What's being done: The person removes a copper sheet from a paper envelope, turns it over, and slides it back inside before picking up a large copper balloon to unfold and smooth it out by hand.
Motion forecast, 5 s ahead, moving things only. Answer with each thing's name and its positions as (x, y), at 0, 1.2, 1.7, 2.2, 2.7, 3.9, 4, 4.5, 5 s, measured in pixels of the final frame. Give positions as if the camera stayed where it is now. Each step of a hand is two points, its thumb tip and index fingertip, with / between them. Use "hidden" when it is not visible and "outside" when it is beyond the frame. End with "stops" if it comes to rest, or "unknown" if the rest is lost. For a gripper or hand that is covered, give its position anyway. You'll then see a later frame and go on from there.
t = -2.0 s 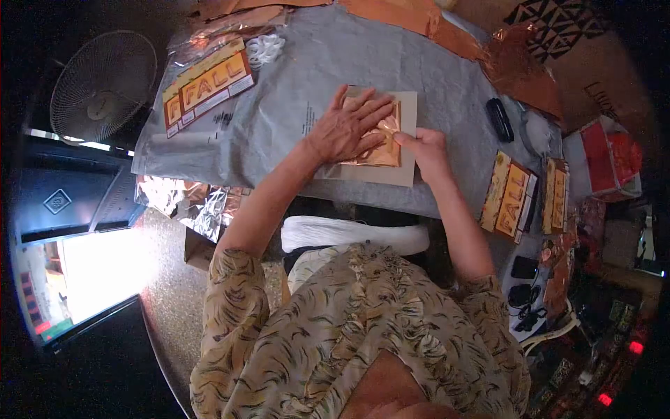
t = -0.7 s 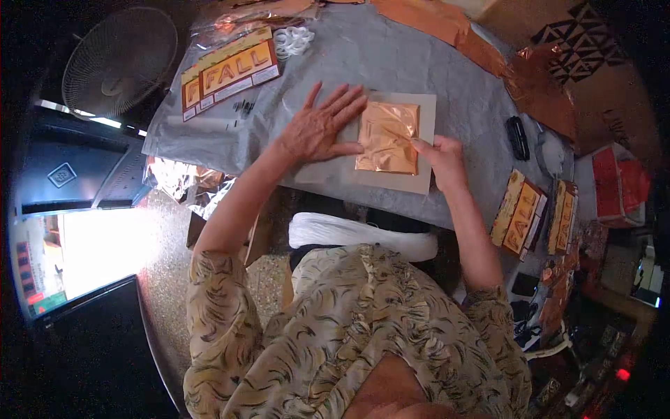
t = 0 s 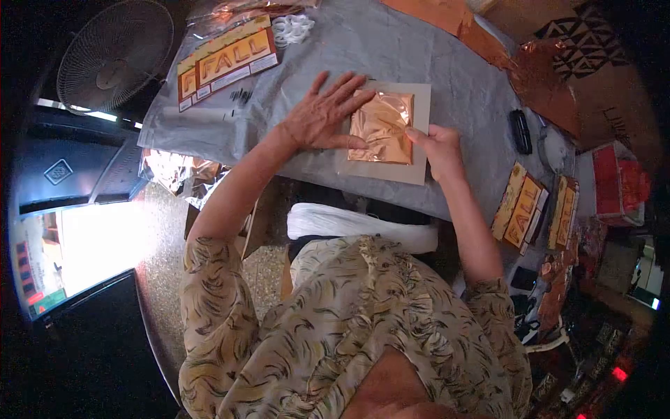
folded copper foil balloon on backing card: (381, 129) (426, 107) (436, 120) (418, 126) (438, 113) (415, 108) (406, 110) (411, 129) (402, 128)
clear plastic bag with printed warning: (348, 129) (409, 104) (416, 107) (403, 118) (432, 102) (412, 99) (404, 101) (408, 121) (399, 120)
left hand: (363, 147)/(373, 91) (308, 113)/(317, 100) (409, 115)/(420, 102) (437, 144)/(436, 117) (403, 135)/(417, 121) (379, 132)/(386, 129) (367, 136)/(372, 129) (370, 140)/(375, 135) (360, 142)/(367, 143)
right hand: (408, 131)/(407, 133) (453, 129)/(448, 123) (464, 143)/(458, 135) (442, 148)/(438, 147) (457, 138)/(453, 135) (443, 149)/(439, 150) (471, 141)/(464, 136) (451, 141)/(444, 137) (451, 148)/(440, 140)

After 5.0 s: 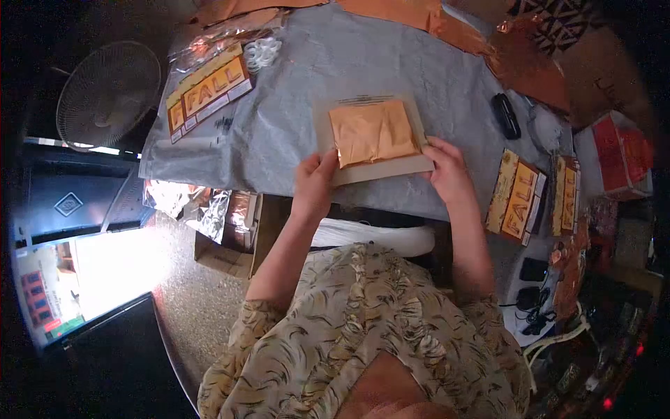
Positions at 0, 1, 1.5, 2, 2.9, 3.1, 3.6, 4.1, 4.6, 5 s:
folded copper foil balloon on backing card: (374, 132) (366, 132) (364, 130) (360, 127) (360, 130) (360, 130) (362, 127) (363, 126) (365, 129) (387, 141)
clear plastic bag with printed warning: (370, 125) (364, 126) (362, 126) (358, 124) (356, 127) (357, 127) (358, 126) (359, 126) (362, 128) (382, 141)
left hand: (333, 153)/(341, 153) (318, 156)/(330, 162) (330, 168)/(332, 165) (323, 162)/(329, 166) (322, 169)/(328, 171) (327, 169)/(328, 176) (329, 172)/(335, 168) (330, 172)/(335, 169) (340, 176)/(347, 176) (296, 142)/(308, 151)
right hand: (428, 144)/(417, 138) (425, 150)/(414, 138) (419, 155)/(411, 146) (411, 157)/(401, 149) (401, 159)/(393, 155) (402, 162)/(393, 155) (405, 163)/(394, 154) (403, 164)/(393, 156) (391, 164)/(383, 157) (417, 177)/(406, 165)

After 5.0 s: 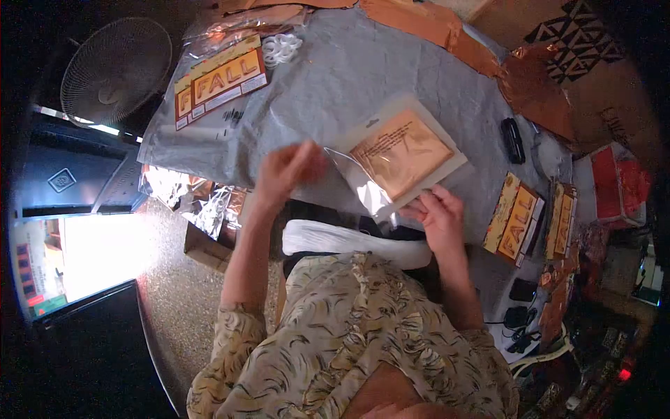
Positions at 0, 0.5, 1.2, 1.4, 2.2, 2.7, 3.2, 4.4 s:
folded copper foil balloon on backing card: (401, 154) (408, 168) (406, 154) (407, 154) (404, 154) (402, 153) stops
left hand: (311, 145)/(320, 155) (351, 155)/(364, 132) (350, 152)/(361, 116) (350, 158)/(367, 113) (342, 173)/(365, 108) (341, 177)/(365, 104) (359, 127)/(367, 89) (358, 119)/(360, 114)
right hand: (427, 193)/(417, 180) (446, 200)/(432, 191) (446, 177)/(436, 172) (444, 179)/(436, 173) (441, 181)/(437, 175) (438, 179)/(436, 174) (436, 177)/(435, 173) (431, 166)/(428, 161)

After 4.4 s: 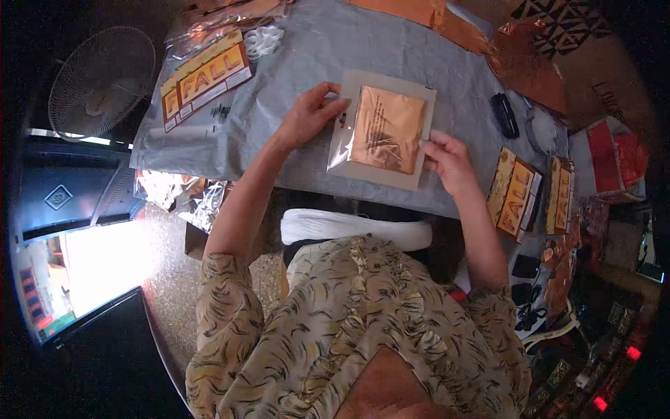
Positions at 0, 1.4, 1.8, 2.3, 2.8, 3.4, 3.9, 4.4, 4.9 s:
folded copper foil balloon on backing card: (388, 130) (376, 116) (402, 133) (396, 151) (393, 154) (389, 152) (388, 159) (402, 179) (410, 183)
clear plastic bag with printed warning: (383, 130) (378, 116) (402, 133) (396, 151) (393, 152) (390, 148) (388, 155) (400, 175) (410, 181)
left hand: (345, 103)/(347, 98) (335, 106)/(340, 96) (334, 132)/(341, 107) (347, 110)/(357, 112) (351, 113)/(357, 117) (346, 119)/(349, 118) (353, 99)/(367, 107) (383, 112)/(395, 112) (418, 146)/(424, 138)
right hand: (423, 145)/(419, 140) (442, 114)/(426, 111) (461, 115)/(451, 116) (453, 106)/(442, 114) (446, 106)/(432, 107) (432, 118)/(424, 117) (446, 110)/(433, 107) (442, 112)/(450, 100) (439, 145)/(439, 133)

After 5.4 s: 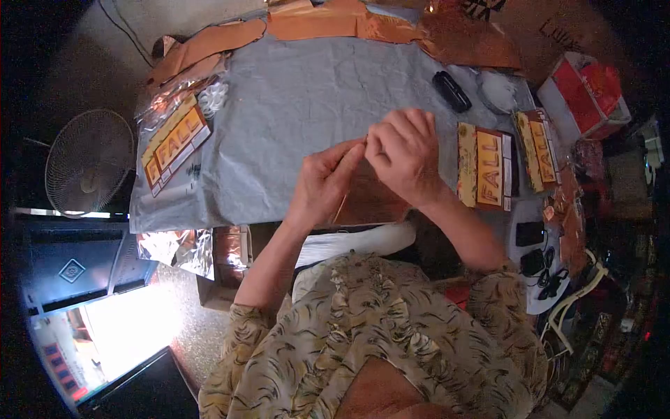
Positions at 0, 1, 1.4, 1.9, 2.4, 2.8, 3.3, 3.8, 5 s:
folded copper foil balloon on backing card: (373, 195) (327, 149) stops
clear plastic bag with printed warning: (373, 193) (327, 148) stops
left hand: (359, 149)/(366, 144) (272, 125)/(264, 110) (285, 136)/(284, 124) (273, 138)/(273, 126) (303, 151)/(305, 125) (304, 151)/(302, 123) (399, 194)/(400, 184) (425, 265)/(428, 261) (350, 273)/(346, 253)
right hand: (375, 138)/(376, 135) (453, 221)/(455, 224) (456, 232)/(458, 233) (475, 241)/(480, 239) (350, 160)/(337, 137) (351, 146)/(348, 120) (439, 197)/(418, 199) (423, 271)/(426, 259) (407, 201)/(404, 200)

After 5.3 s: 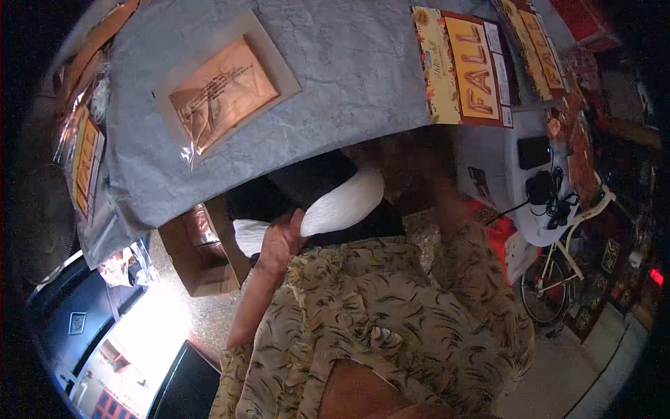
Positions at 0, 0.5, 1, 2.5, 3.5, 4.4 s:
left hand: (301, 237)/(300, 212) (308, 238)/(304, 219) (316, 235)/(306, 207) (162, 81)/(155, 71) (156, 111)/(159, 84) (153, 114)/(154, 92)
right hand: (407, 128)/(397, 128) (434, 128)/(426, 120) (423, 142)/(425, 134) (235, 21)/outside (248, 18)/(231, 17) (235, 45)/(240, 8)

